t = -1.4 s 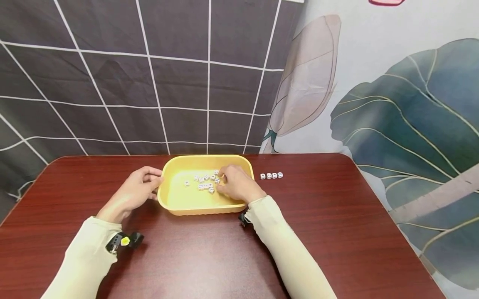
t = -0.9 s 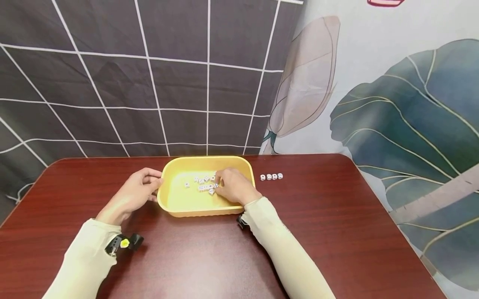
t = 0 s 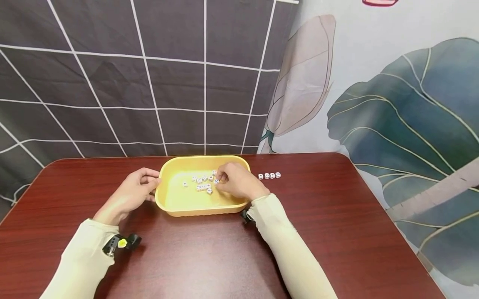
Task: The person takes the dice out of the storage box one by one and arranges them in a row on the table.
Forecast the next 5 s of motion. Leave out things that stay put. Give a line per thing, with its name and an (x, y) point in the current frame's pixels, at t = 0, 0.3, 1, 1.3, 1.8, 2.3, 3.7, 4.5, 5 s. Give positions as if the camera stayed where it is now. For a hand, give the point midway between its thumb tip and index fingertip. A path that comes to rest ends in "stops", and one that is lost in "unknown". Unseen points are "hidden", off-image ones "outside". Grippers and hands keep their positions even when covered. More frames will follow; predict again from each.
small white die: (216, 181) (221, 179) (236, 171) (242, 168) (255, 163) (268, 161) (284, 174) (275, 175) (275, 174)
right hand: (221, 185) (226, 182) (241, 175) (247, 172) (259, 167) (273, 164) (290, 175) (282, 177) (281, 171)

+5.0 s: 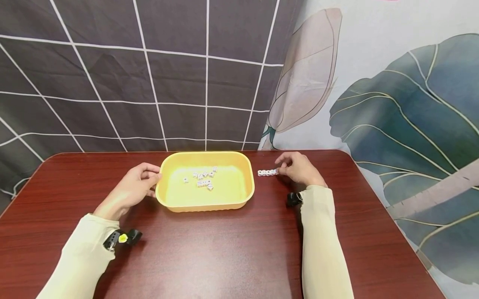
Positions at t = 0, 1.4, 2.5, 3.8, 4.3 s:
small white die: (210, 187) (210, 187) (210, 186) (217, 178) (229, 172)
right hand: (282, 168) (245, 164) (216, 189) (222, 182) (234, 175)

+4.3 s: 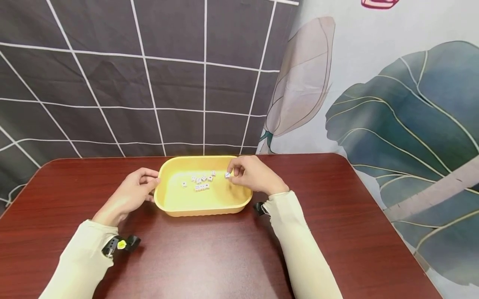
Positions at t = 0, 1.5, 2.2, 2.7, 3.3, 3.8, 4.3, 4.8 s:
small white die: (228, 175) (275, 163) (281, 171) (279, 174) stops
right hand: (232, 179) (280, 167) (288, 173) (285, 177) (284, 176) (284, 169) (272, 163) (256, 163)

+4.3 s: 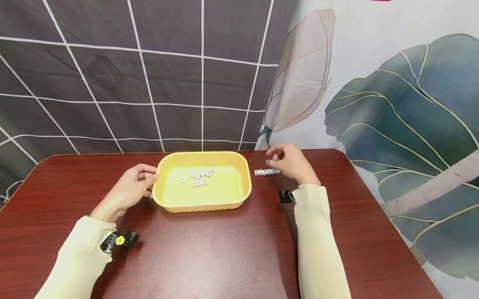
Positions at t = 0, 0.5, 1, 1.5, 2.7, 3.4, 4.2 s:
small white die: (206, 182) (206, 182) (206, 182) (206, 182) (206, 183) (208, 183) (222, 173)
right hand: (271, 160) (255, 160) (239, 165) (225, 172) (208, 185) (212, 185) (226, 175)

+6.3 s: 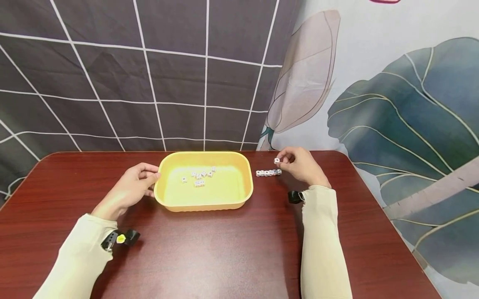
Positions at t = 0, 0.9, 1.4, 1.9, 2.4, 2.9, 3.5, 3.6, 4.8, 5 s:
small white die: (277, 160) (286, 168) stops
right hand: (282, 163) (291, 171) (289, 173) (288, 168) (268, 161) (250, 163) (224, 172) (222, 173) (204, 186) (205, 188)

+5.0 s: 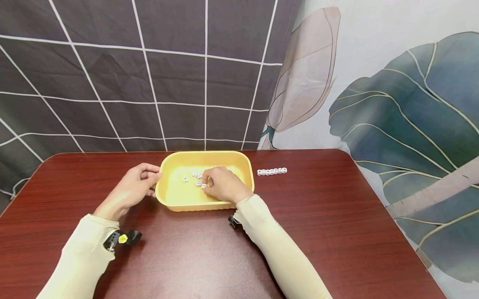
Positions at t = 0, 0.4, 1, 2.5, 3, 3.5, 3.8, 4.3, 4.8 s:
small white die: (204, 185) (205, 185) (213, 177) (247, 160) (261, 158) (274, 158) (280, 159) (289, 162) (291, 168)
right hand: (206, 188) (208, 188) (216, 181) (250, 163) (265, 161) (277, 160) (285, 161) (293, 164) (295, 170)

